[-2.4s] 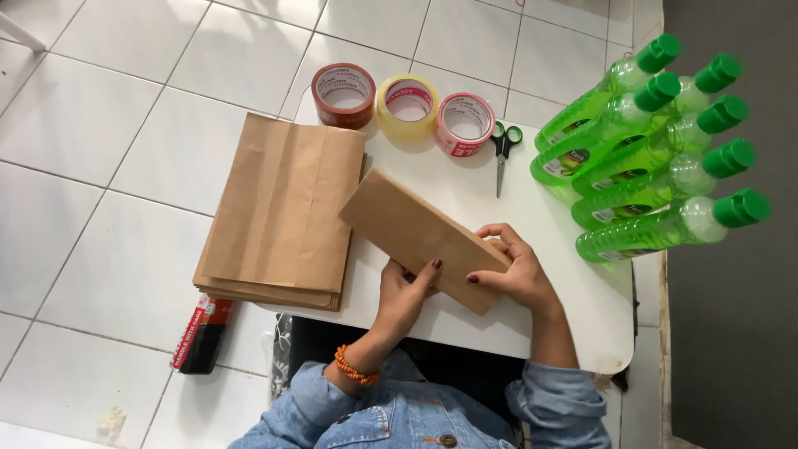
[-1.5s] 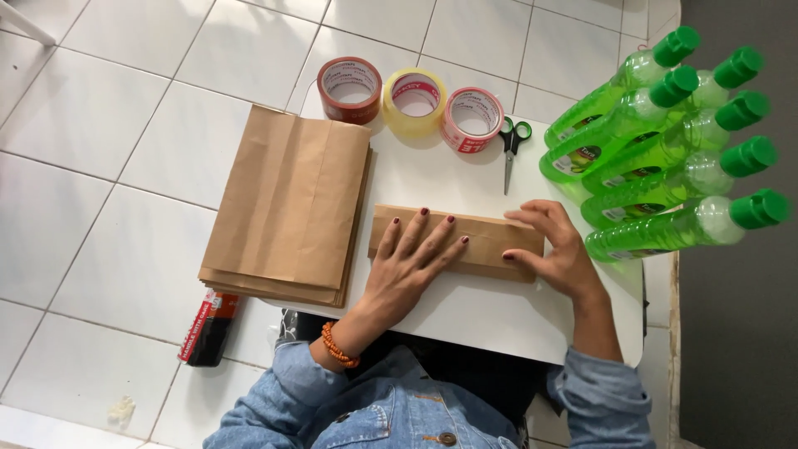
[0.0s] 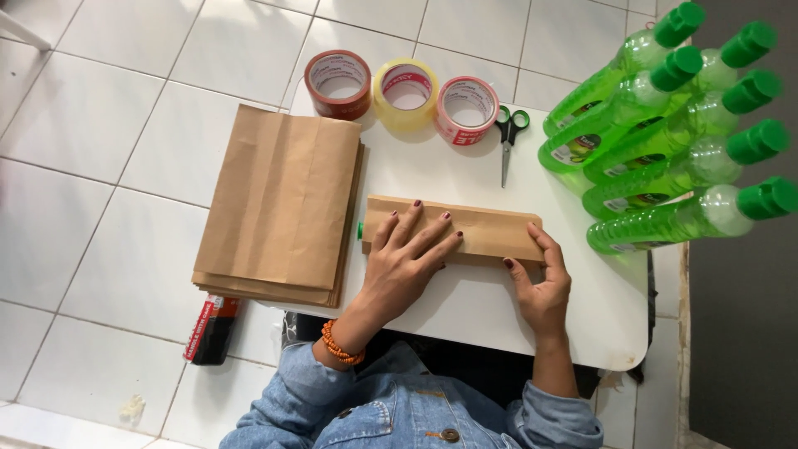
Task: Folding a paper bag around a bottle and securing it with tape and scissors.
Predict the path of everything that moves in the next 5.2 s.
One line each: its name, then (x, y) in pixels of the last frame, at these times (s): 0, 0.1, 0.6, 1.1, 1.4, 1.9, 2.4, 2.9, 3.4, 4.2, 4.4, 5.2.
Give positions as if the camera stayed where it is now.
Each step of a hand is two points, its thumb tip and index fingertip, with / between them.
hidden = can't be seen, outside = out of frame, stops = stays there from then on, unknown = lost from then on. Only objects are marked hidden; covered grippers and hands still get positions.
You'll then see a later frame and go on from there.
brown paper bag wrapped around a bottle: (453, 232) (452, 232) (454, 229) (454, 226) (456, 227) (454, 227) (454, 230) (437, 228) (441, 230) (478, 221) (479, 225) (458, 219)
clear yellowish tape roll: (405, 95) (405, 95) (405, 95) (405, 95) (405, 95) (405, 95) (405, 95) (400, 92) (401, 90) (548, 272) (547, 287) (503, 305)
left hand: (441, 262)/(459, 236) (440, 262)/(456, 238) (442, 252)/(457, 233) (434, 259)/(452, 230) (437, 254)/(449, 227) (438, 253)/(450, 232) (438, 259)/(447, 239) (425, 258)/(432, 245) (421, 255)/(432, 245) (447, 232)/(455, 217) (454, 227)/(455, 203) (492, 309)/(492, 293)
right hand: (509, 258)/(534, 224) (508, 261)/(533, 228) (549, 261)/(545, 243) (549, 250)/(532, 239) (548, 252)/(535, 236) (540, 252)/(541, 237) (469, 158)/(470, 132) (404, 116)/(409, 94) (409, 118)/(409, 106) (606, 293)/(575, 287) (598, 309)/(573, 304) (530, 328)/(521, 318)

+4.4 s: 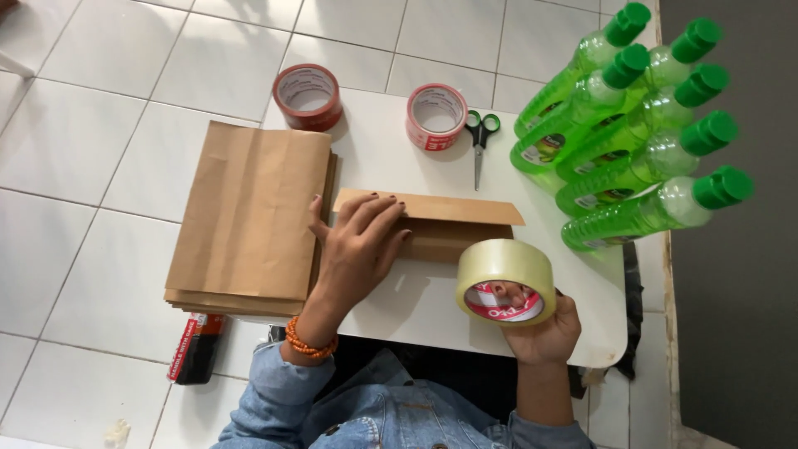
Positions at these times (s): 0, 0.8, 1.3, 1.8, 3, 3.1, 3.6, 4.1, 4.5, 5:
brown paper bag wrapped around a bottle: (426, 227) (404, 222) stops
clear yellowish tape roll: (505, 283) (452, 302) (437, 301) (436, 303) (447, 309) (447, 309) (436, 321) stops
left hand: (405, 232)/(403, 208) (438, 306)/(438, 290) (419, 302)/(418, 288) (414, 293)/(413, 290) (406, 274)/(414, 265) (411, 279)/(417, 275) (422, 300)/(419, 299) (415, 296)/(411, 301) (417, 297)/(414, 303) (420, 300)/(405, 301)
right hand: (555, 300)/(531, 297) (484, 322)/(477, 314) (456, 324)/(456, 315) (455, 325)/(459, 313) (471, 325)/(469, 315) (469, 327)/(467, 317) (452, 341)/(453, 325) stops

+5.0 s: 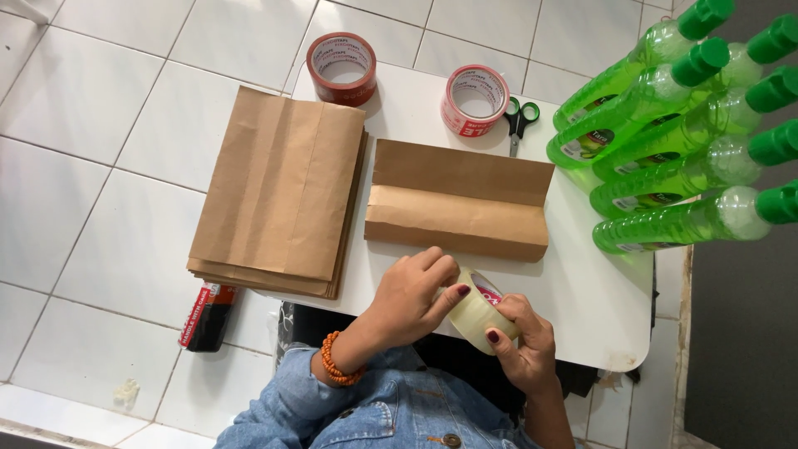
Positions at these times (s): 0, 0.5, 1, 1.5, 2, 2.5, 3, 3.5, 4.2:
left hand: (466, 287)/(447, 285) (453, 285)/(457, 286) (461, 285)/(451, 292) (457, 277)/(458, 283) (464, 283)/(458, 289) (462, 283)/(453, 294) (464, 285)/(461, 292) (457, 272)/(454, 281) (455, 309)/(469, 287)

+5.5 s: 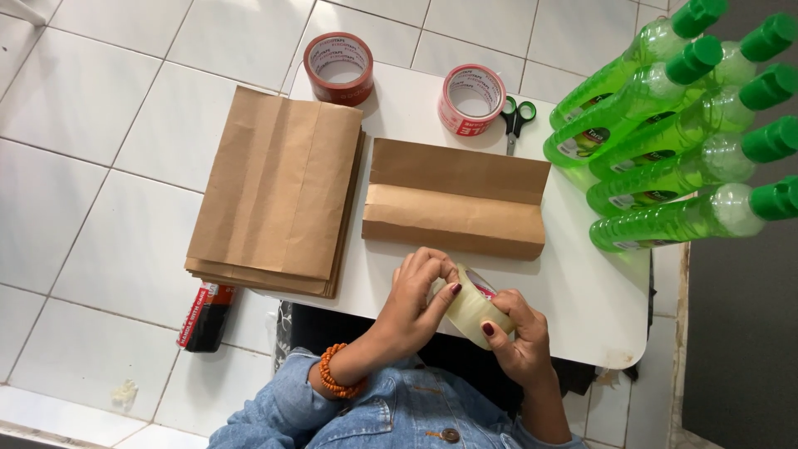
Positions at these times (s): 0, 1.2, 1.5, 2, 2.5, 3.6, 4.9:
clear yellowish tape roll: (475, 307) (474, 305) (475, 304) (487, 308) (449, 288) (462, 295) (461, 293)
left hand: (455, 283)/(454, 287) (437, 279)/(450, 267) (443, 300)/(448, 291) (464, 328)/(470, 278) (451, 311)/(443, 271) (468, 315)/(469, 271) (468, 314)/(469, 273)
right hand: (487, 323)/(487, 314) (490, 323)/(490, 315) (491, 320)/(490, 313) (528, 301)/(511, 297) (483, 301)/(482, 283) (499, 300)/(493, 297) (501, 302)/(500, 306)

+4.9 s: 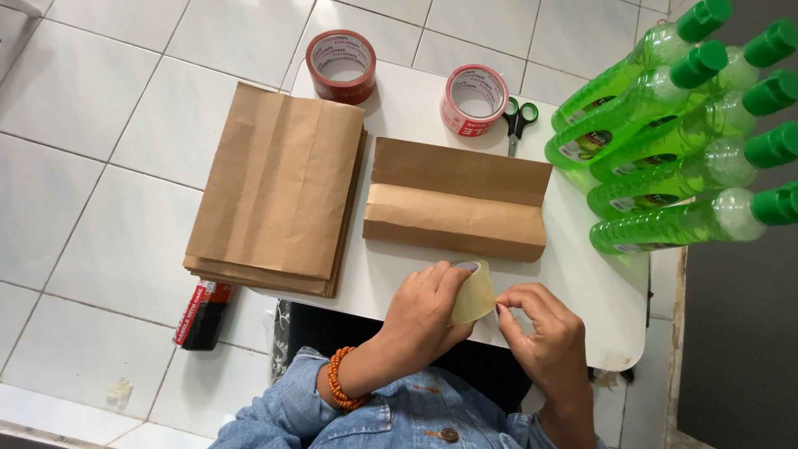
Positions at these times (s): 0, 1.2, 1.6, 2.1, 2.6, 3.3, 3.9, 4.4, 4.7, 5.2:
left hand: (469, 315)/(471, 274) (471, 317)/(472, 278) (464, 323)/(466, 276) (464, 324)/(470, 279) (456, 325)/(461, 281) (456, 329)/(468, 285) (453, 332)/(464, 292) (455, 328)/(464, 283) (455, 316)/(449, 275) (462, 323)/(465, 275)
right hand: (503, 304)/(502, 307) (505, 307)/(508, 309) (501, 306)/(502, 312) (497, 294)/(497, 302) (503, 291)/(497, 305) (499, 288)/(500, 304) (495, 290)/(503, 307) (499, 297)/(499, 311) (484, 307)/(489, 294) (497, 304)/(500, 312)

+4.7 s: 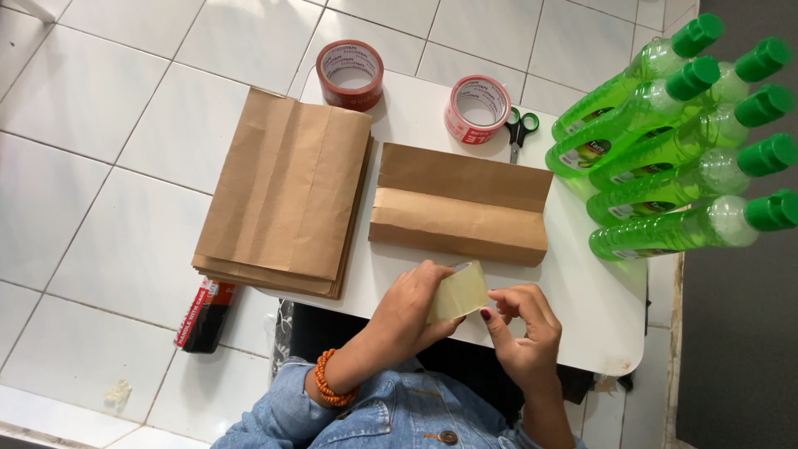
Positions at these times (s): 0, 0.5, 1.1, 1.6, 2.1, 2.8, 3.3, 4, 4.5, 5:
clear yellowish tape roll: (455, 293) (461, 297) (453, 299) (454, 301) (458, 303) (459, 304) (456, 304) (459, 304) (450, 305) (442, 305)
left hand: (458, 317)/(452, 277) (465, 325)/(468, 277) (454, 323)/(458, 286) (454, 326)/(458, 287) (453, 333)/(464, 291) (461, 334)/(464, 286) (458, 332)/(461, 284) (453, 334)/(462, 294) (450, 329)/(457, 283) (430, 327)/(442, 278)
right hand: (487, 308)/(492, 296) (499, 306)/(502, 314) (504, 300)/(490, 314) (499, 294)/(497, 315) (479, 293)/(500, 313) (499, 284)/(500, 308) (507, 286)/(497, 318) (502, 292)/(505, 313) (505, 286)/(502, 317) (500, 290)/(497, 325)

